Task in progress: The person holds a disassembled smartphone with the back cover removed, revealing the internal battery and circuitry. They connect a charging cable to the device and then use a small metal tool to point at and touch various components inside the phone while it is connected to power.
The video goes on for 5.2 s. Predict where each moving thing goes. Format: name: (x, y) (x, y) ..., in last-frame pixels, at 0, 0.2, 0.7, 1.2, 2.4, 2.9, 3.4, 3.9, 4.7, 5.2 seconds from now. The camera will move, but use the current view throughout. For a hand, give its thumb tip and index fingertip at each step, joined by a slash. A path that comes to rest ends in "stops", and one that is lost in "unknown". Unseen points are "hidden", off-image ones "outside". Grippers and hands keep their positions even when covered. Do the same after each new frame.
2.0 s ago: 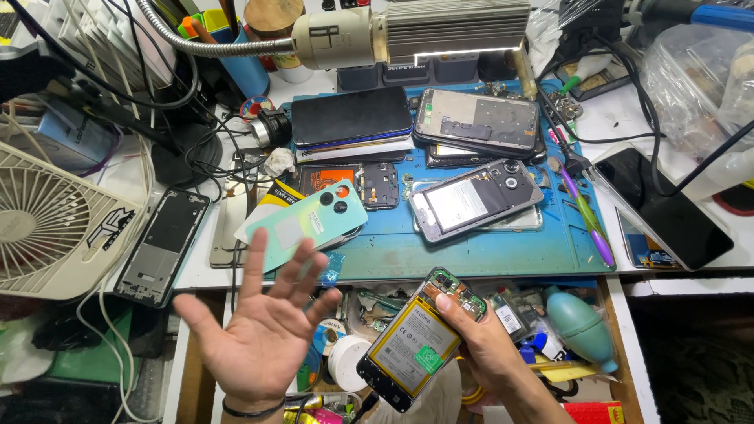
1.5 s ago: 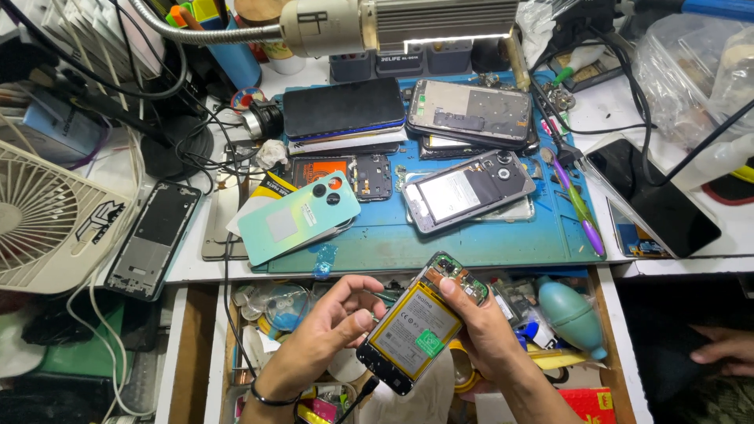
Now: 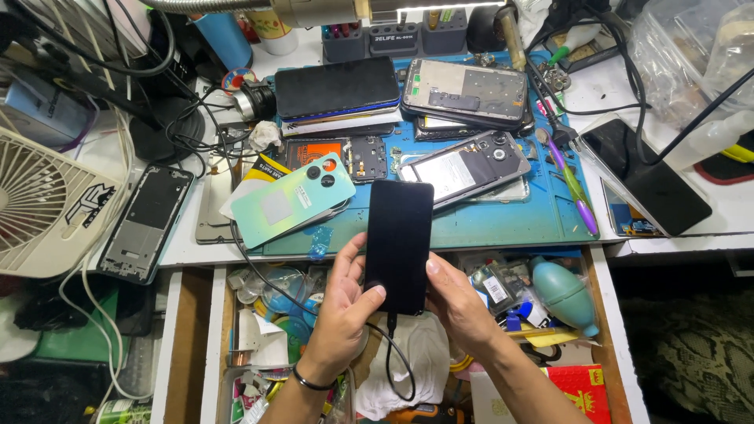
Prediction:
opened smartphone with yellow-edged battery: (398, 247) (390, 256) (398, 250) (377, 269) (392, 256) (378, 268) (372, 272) (413, 238) (469, 249) (470, 253)
black charging cable: (309, 310) (304, 311) (309, 307) (301, 297) (308, 296) (294, 289) (290, 286) (308, 302) (316, 293) (320, 303)
left hand: (384, 286)/(370, 232) (404, 295)/(388, 243) (392, 298)/(383, 242) (360, 262)/(373, 266) (388, 300)/(388, 252) (359, 265)/(360, 289) (357, 266)/(374, 267) (417, 314)/(376, 236) (432, 334)/(426, 273) (441, 326)/(455, 291)
right hand: (427, 261)/(394, 249) (419, 276)/(389, 270) (429, 263)/(397, 250) (410, 280)/(376, 265) (429, 269)/(392, 258) (413, 282)/(379, 265) (409, 286)/(375, 270) (442, 260)/(410, 253) (517, 253)/(434, 235) (517, 254)/(434, 238)

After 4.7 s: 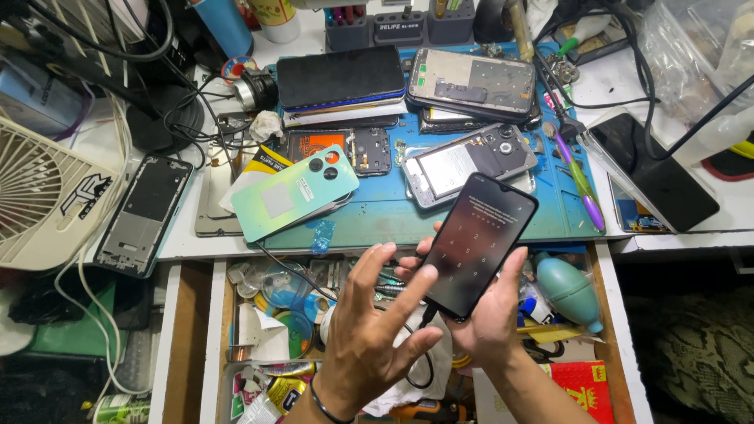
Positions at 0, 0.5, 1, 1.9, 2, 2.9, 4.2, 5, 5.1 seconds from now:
opened smartphone with yellow-edged battery: (475, 245) (475, 249) (462, 254) (454, 259) (452, 258) (415, 278) (387, 310) (405, 289) (408, 285)
black charging cable: (318, 290) (321, 300) (319, 301) (313, 303) (312, 298) (305, 304) (289, 319) stops
left hand: (438, 332)/(432, 270) (446, 324)/(460, 288) (441, 320)/(454, 281) (450, 324)/(435, 270) (451, 334)/(440, 267) (386, 306)/(415, 276) (376, 277)/(384, 259) (388, 296)/(393, 252) (390, 296)/(396, 254)
right hand: (524, 249)/(438, 231) (523, 250)/(438, 233) (512, 256)/(423, 246) (503, 256)/(417, 248) (499, 255)/(425, 233) (436, 270)/(424, 238) (403, 295)/(392, 266) (422, 272)/(416, 246) (422, 271)/(419, 245)

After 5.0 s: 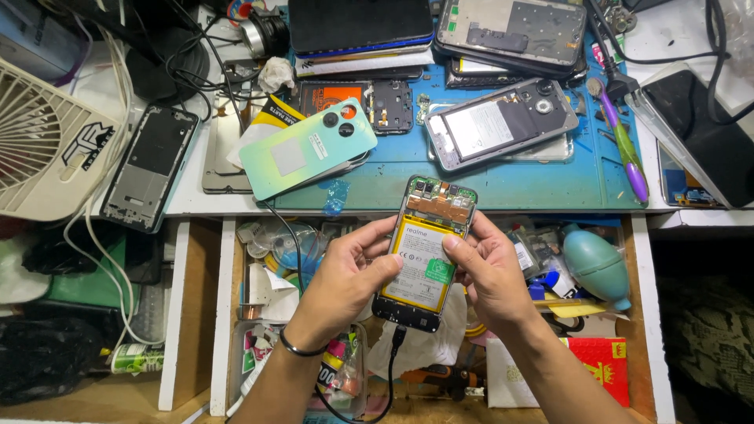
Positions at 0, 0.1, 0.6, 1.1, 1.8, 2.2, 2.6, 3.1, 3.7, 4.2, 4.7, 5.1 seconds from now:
opened smartphone with yellow-edged battery: (424, 254) (427, 251) (420, 274) (407, 283) (405, 283) (407, 287) (403, 290) (399, 290) (436, 250) (473, 222) (509, 216) (502, 216)
black charging cable: (300, 283) (299, 282) (297, 286) (295, 279) (298, 274) (298, 281) (303, 285) (300, 282) (270, 318) (288, 333) (286, 312) (287, 307)
left hand: (406, 262)/(412, 215) (408, 262)/(416, 217) (410, 257)/(411, 218) (402, 248)/(412, 227) (405, 248)/(413, 232) (405, 247)/(413, 230) (416, 265)/(406, 220) (413, 263)/(406, 222) (407, 259)/(402, 214) (427, 272)/(441, 234) (443, 272)/(433, 249) (438, 272)/(430, 269)
right hand: (443, 238)/(437, 210) (443, 237)/(440, 209) (434, 258)/(422, 232) (419, 269)/(407, 240) (416, 269)/(405, 240) (417, 268)/(404, 240) (411, 272)/(396, 242) (425, 268)/(403, 259) (471, 231)/(447, 211) (479, 238)/(454, 195) (496, 229)/(510, 171) (491, 230)/(506, 172)

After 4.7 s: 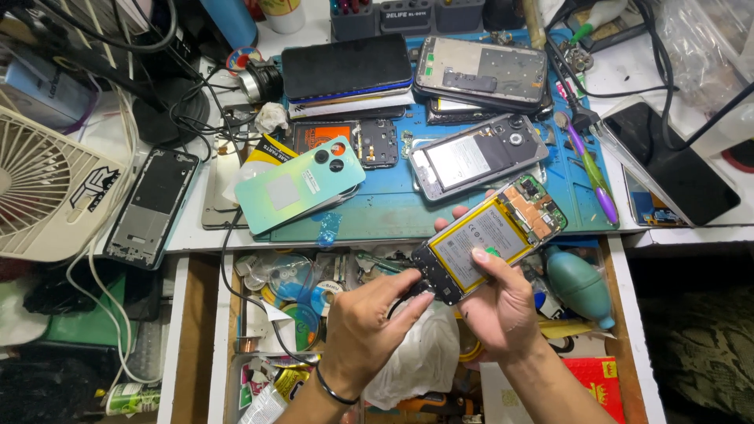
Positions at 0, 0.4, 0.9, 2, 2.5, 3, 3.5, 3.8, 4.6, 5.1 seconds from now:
opened smartphone with yellow-edged battery: (488, 240) (482, 241) (495, 236) (408, 299) (404, 301) (407, 296) (412, 305) (412, 299) (412, 260) (404, 311)
left hand: (428, 296)/(419, 274) (424, 296)/(417, 293) (414, 290)/(400, 262) (441, 373)/(403, 355) (461, 374)/(415, 360) (445, 359)/(411, 356) (417, 349)/(404, 349) (404, 331)/(404, 324) (356, 260)/(315, 217) (376, 274)/(333, 204)
right hand: (476, 253)/(487, 198) (472, 254)/(483, 199) (484, 249)/(491, 191) (414, 307)/(400, 278) (409, 309)/(414, 264) (416, 300)/(399, 269) (403, 316)/(392, 266) (418, 298)/(397, 267) (400, 283)/(379, 267) (404, 294)/(385, 286)

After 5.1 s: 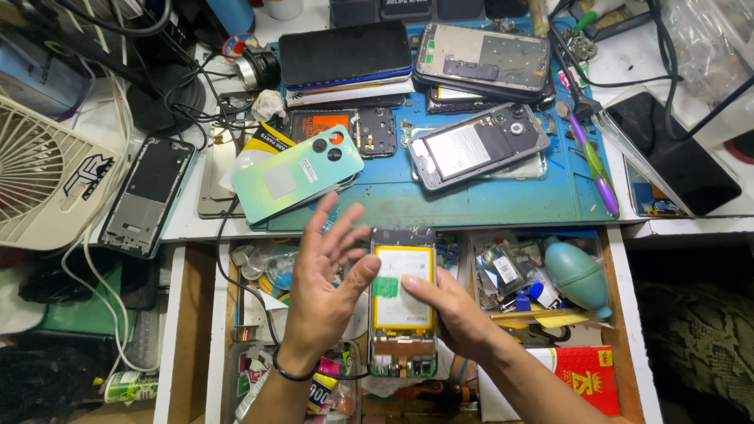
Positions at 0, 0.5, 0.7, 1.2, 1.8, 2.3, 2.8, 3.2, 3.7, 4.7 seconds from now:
opened smartphone with yellow-edged battery: (403, 302) (416, 276) (417, 274) (427, 249) (403, 276) (405, 295) (559, 255) (493, 257) (481, 252) (435, 290)
small metal screwdriver: hidden hidden hidden hidden hidden hidden (413, 284) (383, 271) (344, 254) hidden
left hand: (374, 262)/(331, 193) (119, 256)/(179, 252) (277, 222)/(274, 203) (382, 258)/(381, 219) (371, 273)/(339, 238) outside unknown
right hand: (403, 284)/(384, 276) (423, 264)/(416, 239) (426, 263)/(416, 241) (447, 250)/(439, 224) (412, 267)/(425, 217) (409, 285)/(384, 281) (600, 236)/(569, 230) (526, 234)/(491, 229) (500, 230)/(465, 224) (428, 274)/(408, 278)

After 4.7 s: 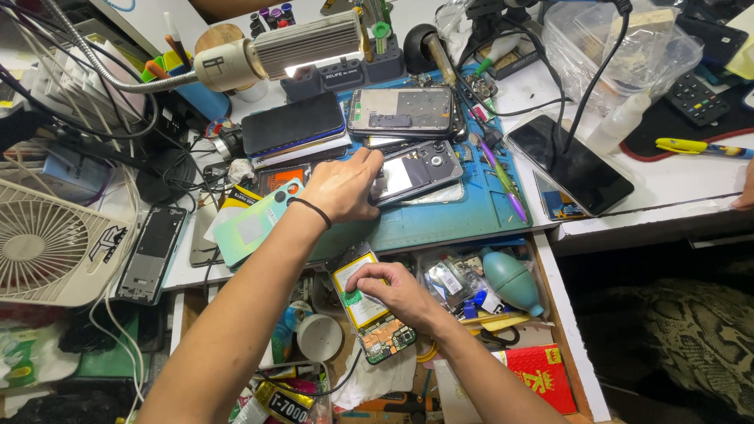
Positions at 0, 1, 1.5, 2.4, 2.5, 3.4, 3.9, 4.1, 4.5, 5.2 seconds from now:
opened smartphone with yellow-edged battery: (369, 303) (366, 289) (367, 289) (373, 296) (376, 293) (372, 291) stops
small metal screwdriver: hidden (265, 245) (308, 247) hidden hidden hidden (298, 226) (287, 236) (309, 226) hidden
left hand: (371, 214)/(371, 175) (283, 248)/(265, 231) (325, 248)/(307, 237) (358, 230)/(336, 221) (361, 230)/(347, 210) (360, 246)/(334, 201) (308, 225)/(305, 204) (294, 232)/(287, 214) (317, 223)/(311, 207) (342, 237)/(346, 227)
right hand: (359, 290)/(347, 295) (367, 280)/(343, 270) (368, 274)/(344, 268) (371, 277)/(350, 274) (372, 278)/(352, 277) (365, 273)/(354, 279) (364, 270)/(342, 268) (363, 261)/(342, 269) (356, 270)/(351, 284) (356, 269)/(355, 285)

